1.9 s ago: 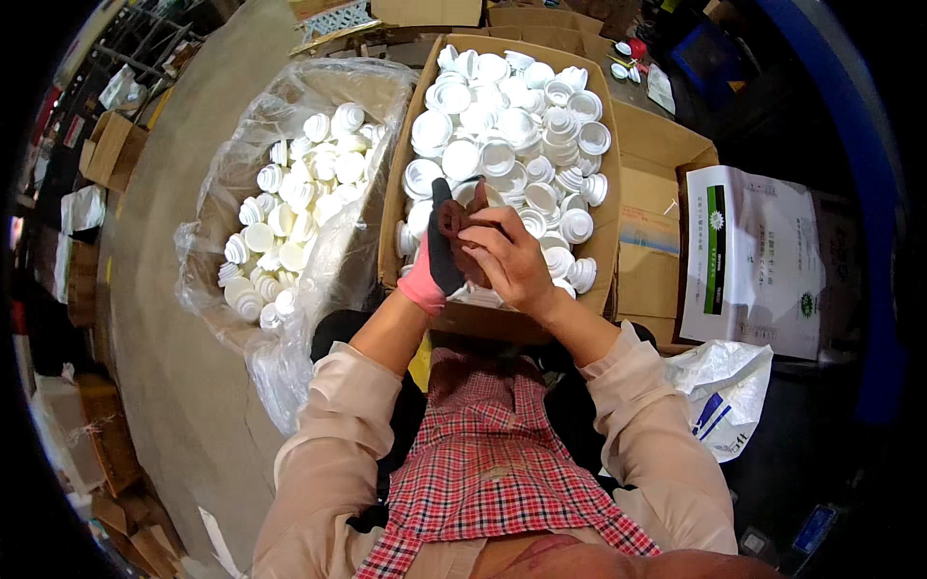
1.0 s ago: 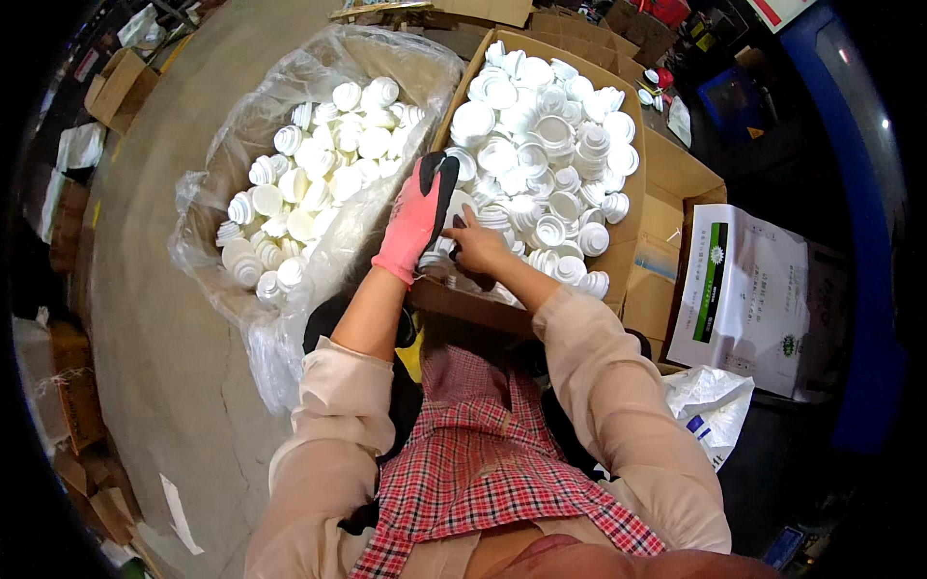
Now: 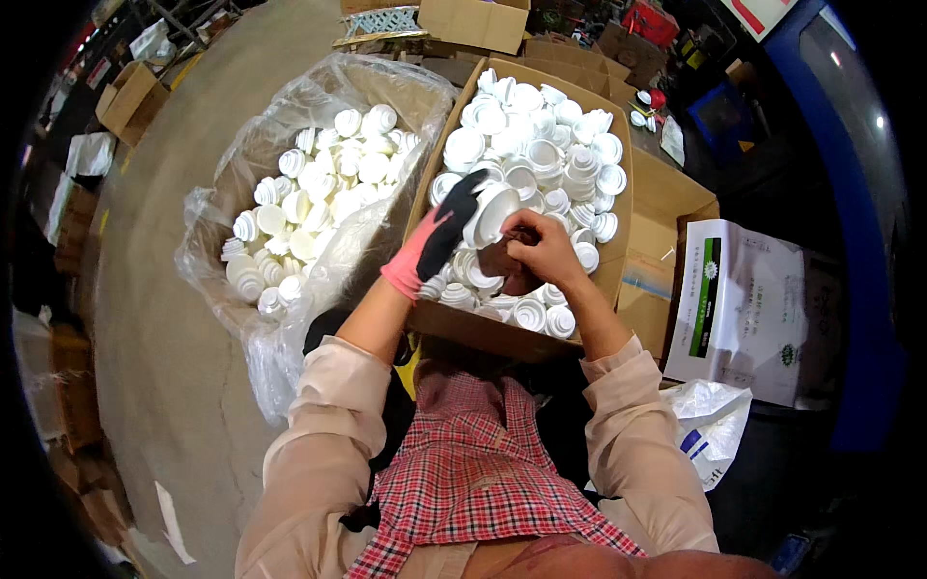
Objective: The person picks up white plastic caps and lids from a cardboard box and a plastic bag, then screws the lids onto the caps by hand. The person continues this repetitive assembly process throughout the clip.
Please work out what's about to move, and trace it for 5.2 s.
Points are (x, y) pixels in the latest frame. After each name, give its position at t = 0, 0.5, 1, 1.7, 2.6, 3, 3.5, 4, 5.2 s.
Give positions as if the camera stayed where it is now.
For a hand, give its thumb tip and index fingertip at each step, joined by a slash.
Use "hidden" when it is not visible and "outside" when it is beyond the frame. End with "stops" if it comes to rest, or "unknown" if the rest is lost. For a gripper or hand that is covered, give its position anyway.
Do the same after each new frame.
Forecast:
brown cloth: (505, 263) (495, 257) (545, 277) (542, 309) stops
white plastic lid: (492, 214) (483, 212) (468, 200) (441, 202) (494, 217) (491, 216) (519, 225) (477, 192) hidden
white threaded cap: hidden hidden hidden (503, 217) (515, 223) (512, 218) (536, 225) (478, 198) hidden
left hand: (472, 216)/(484, 184) (481, 215)/(485, 200) (446, 184)/(476, 173) (388, 172)/(461, 169) (513, 242)/(505, 184) (505, 232)/(503, 181) (540, 244)/(530, 198) (483, 214)/(463, 179) (434, 209)/(450, 187)
right hand: (514, 247)/(508, 232) (491, 261)/(490, 244) (533, 265)/(536, 262) (507, 229)/(518, 233) (513, 258)/(523, 200) (508, 257)/(521, 197) (560, 197)/(536, 194) (580, 184)/(546, 181) (516, 244)/(525, 240)

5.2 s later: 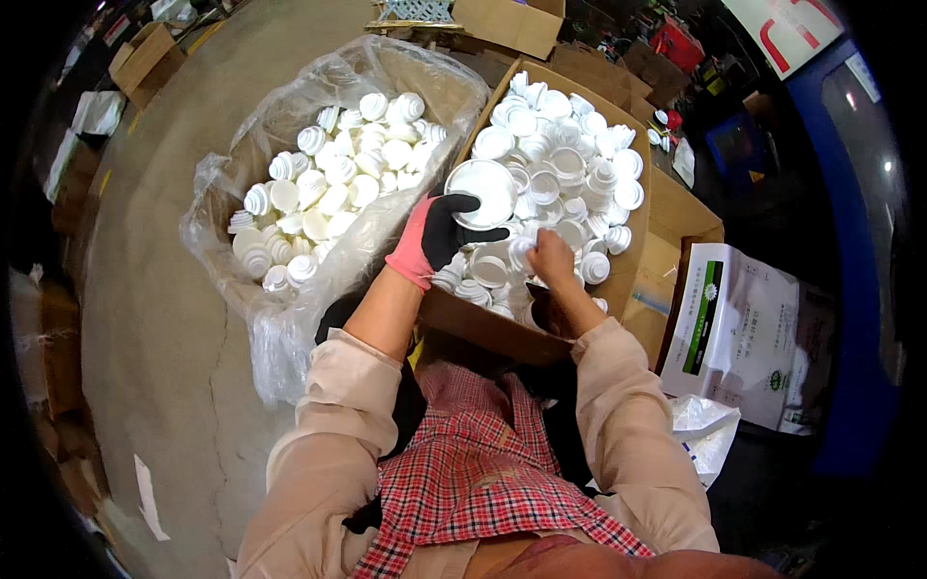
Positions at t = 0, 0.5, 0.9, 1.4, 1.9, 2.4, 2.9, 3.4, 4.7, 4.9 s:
white plastic lid: (481, 194) (521, 186) (535, 213) (541, 211) (556, 231) (563, 227) (523, 195) (346, 187) hidden hidden
white threaded cap: (524, 253) (583, 207) (560, 229) (556, 224) (577, 239) (572, 231) (526, 201) (348, 185) hidden hidden
clear plastic liner bag: (324, 200) (324, 200) (324, 200) (324, 200) (324, 200) (324, 200) (324, 200) (324, 200) (327, 214) (340, 188)
left hand: (472, 204)/(487, 184) (489, 177)/(523, 167) (538, 223)/(543, 185) (545, 235)/(550, 186) (570, 253)/(567, 201) (545, 220)/(548, 220) (489, 177)/(522, 186) (331, 167)/(340, 183) (380, 345)/(375, 337) (343, 372)/(344, 365)
right hand: (533, 247)/(543, 244) (600, 230)/(602, 182) (550, 260)/(579, 205) (545, 255)/(572, 206) (597, 218)/(579, 199) (625, 201)/(575, 201) (542, 253)/(560, 191) (541, 247)/(538, 217) (423, 257)/(401, 247) (485, 276)/(473, 261)

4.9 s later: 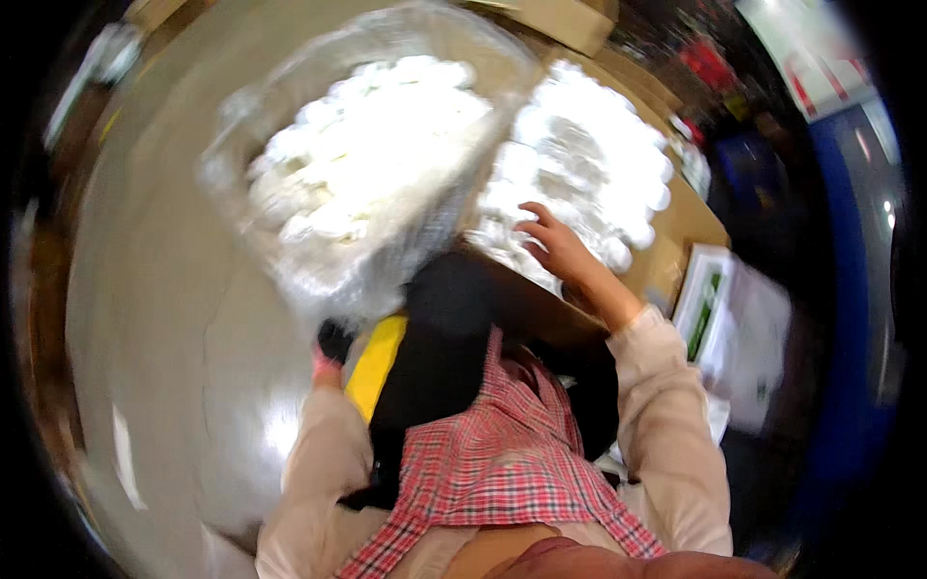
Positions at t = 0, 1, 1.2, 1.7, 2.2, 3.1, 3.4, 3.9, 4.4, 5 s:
brown cloth: (577, 297) (577, 297) (577, 297) (577, 297) (577, 297) (577, 297) (577, 297) (577, 297) (571, 287) (606, 217)
white plastic lid: hidden (599, 289) (595, 288) (688, 279) (624, 196) (576, 195) (600, 236) (572, 183) (581, 160) (596, 186)
white plastic lid: hidden (602, 270) (598, 274) (673, 297) (622, 248) (611, 245) (578, 238) (522, 228) (522, 228) hidden
thin white stick: hidden hidden hidden (681, 259) (646, 211) (670, 233) (650, 238) (724, 363) hidden hidden
left hand: (351, 335)/(352, 328) (520, 208)/(527, 184) (559, 242)/(571, 230) (591, 269)/(601, 242) (628, 207)/(626, 183) (586, 226)/(585, 168) (613, 242)/(604, 215) (573, 182)/(575, 162) (550, 127)/(591, 125) (605, 211)/(602, 157)
right hand: (528, 245)/(519, 229) (594, 305)/(613, 280) (590, 301)/(598, 282) (685, 294)/(680, 276) (663, 261)/(626, 202) (635, 215)/(626, 218) (624, 210)/(618, 196) (706, 368)/(710, 366) (589, 305)/(581, 273) (623, 218)/(629, 192)

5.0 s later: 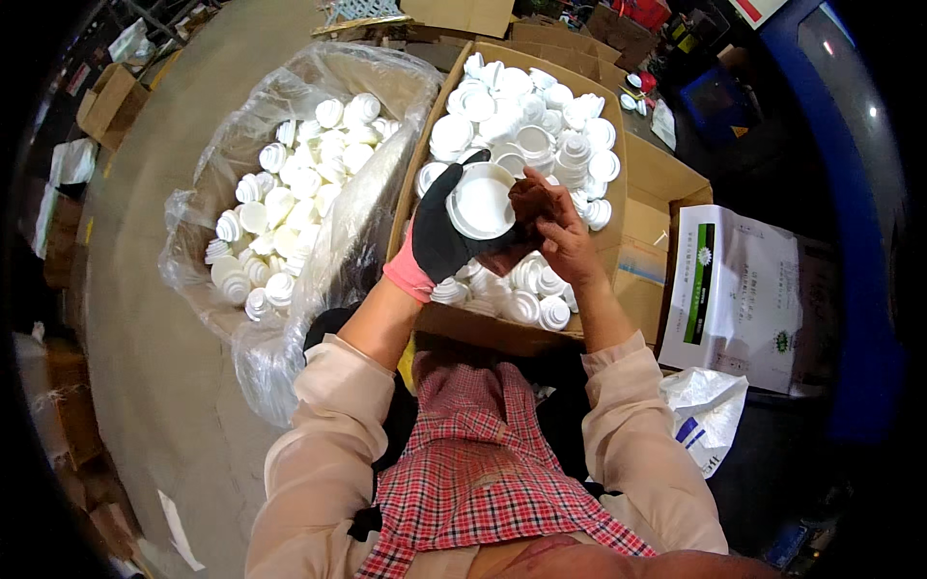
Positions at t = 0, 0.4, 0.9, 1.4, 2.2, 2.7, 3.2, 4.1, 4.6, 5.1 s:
brown cloth: (521, 224) (510, 232) (527, 213) (510, 243) (529, 245) (462, 257) (507, 244) (522, 230) (486, 282) (501, 281)
white plastic lid: (482, 201) (474, 193) (512, 240) (487, 220) hidden hidden hidden hidden (481, 230) (481, 230)
white plastic lid: hidden hidden hidden hidden hidden hidden (484, 207) (494, 241) (435, 180) (440, 188)
left hand: (501, 226)/(487, 163) (500, 216)/(481, 164) (513, 256)/(516, 199) (498, 221)/(489, 194) (484, 252)/(464, 229) (421, 237)/(410, 227) (466, 200)/(454, 180) (494, 217)/(522, 214) (395, 161)/(450, 148) (373, 155)/(455, 144)
right hand: (540, 221)/(541, 188) (516, 243)/(505, 226) (540, 218)/(529, 196) (522, 252)/(509, 233) (534, 240)/(529, 212) (461, 255)/(455, 239) (514, 247)/(508, 223) (524, 238)/(513, 213) (484, 294)/(479, 265) (559, 249)/(582, 229)

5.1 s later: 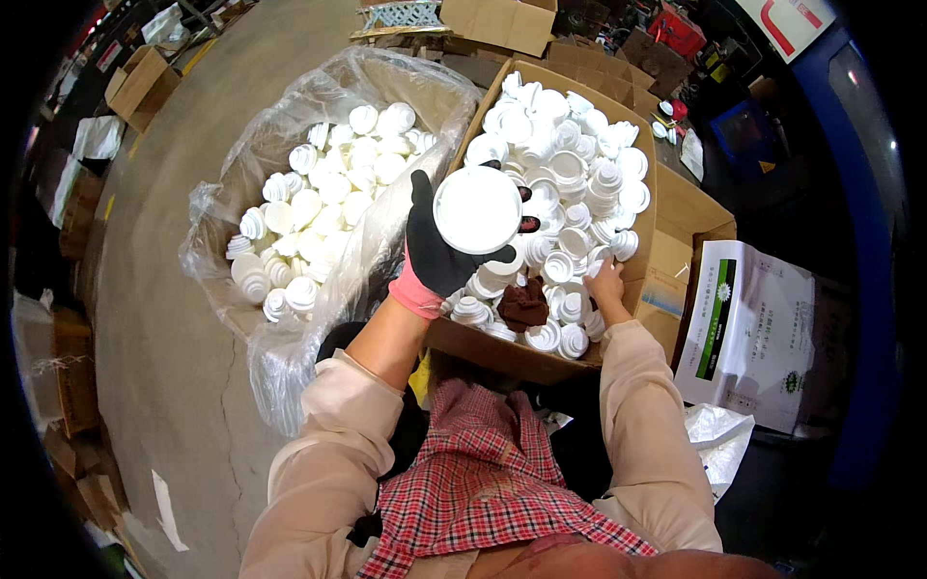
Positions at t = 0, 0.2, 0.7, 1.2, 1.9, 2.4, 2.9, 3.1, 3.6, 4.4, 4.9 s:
white plastic lid: (513, 256) (513, 256) hidden hidden hidden hidden hidden hidden hidden (503, 268) (474, 205)
white plastic lid: (477, 210) (488, 207) (513, 239) (536, 240) (535, 241) (558, 261) (539, 245) (531, 249) (520, 264) hidden hidden
white threaded cap: (598, 262) (596, 232) (595, 236) (555, 253) (552, 250) (574, 262) (542, 234) (534, 238) (522, 257) hidden hidden
left hand: (414, 173)/(498, 170) (449, 181)/(501, 179) (546, 258)/(540, 216) (538, 255)/(541, 208) (523, 240)/(540, 207) (560, 285)/(553, 242) (501, 212)/(533, 217) (502, 218)/(526, 219) (513, 246)/(527, 240) (483, 240)/(471, 192) (454, 220)/(469, 194)
right hand: (584, 277)/(607, 259) (588, 237)/(609, 211) (593, 285)/(613, 205) (546, 286)/(577, 229) (544, 287)/(574, 232) (606, 229)/(583, 242) (580, 266)/(569, 214) (537, 291)/(560, 213) (511, 309)/(541, 229) (503, 254)/(512, 234) (556, 283)/(555, 275)

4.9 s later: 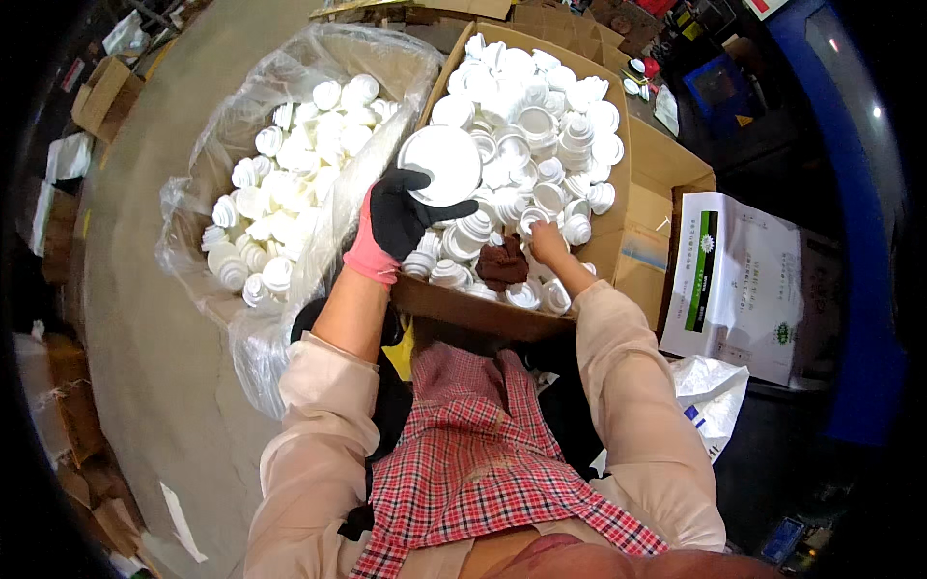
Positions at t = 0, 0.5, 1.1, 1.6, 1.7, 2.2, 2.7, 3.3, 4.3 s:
white plastic lid: (439, 166) (469, 169) (474, 193) (486, 193) (490, 195) (488, 199) (518, 210) (492, 205) (495, 201)
white threaded cap: (535, 224) (520, 189) (537, 196) (513, 200) (516, 201) (509, 202) (535, 209) (514, 207) (516, 210)
left hand: (417, 180)/(431, 155) (416, 150)/(459, 144) (458, 183)/(470, 170) (514, 220)/(497, 152) (517, 223)/(500, 154) (513, 225)/(506, 162) (531, 223)/(513, 188) (497, 205)/(500, 172) (477, 190)/(514, 157)
right hand: (533, 242)/(532, 234) (537, 210)/(527, 199) (531, 227)/(547, 167) (508, 234)/(532, 173) (510, 236)/(535, 177) (504, 239)/(519, 182) (565, 175)/(535, 178) (506, 251)/(526, 171) (510, 251)/(535, 179)

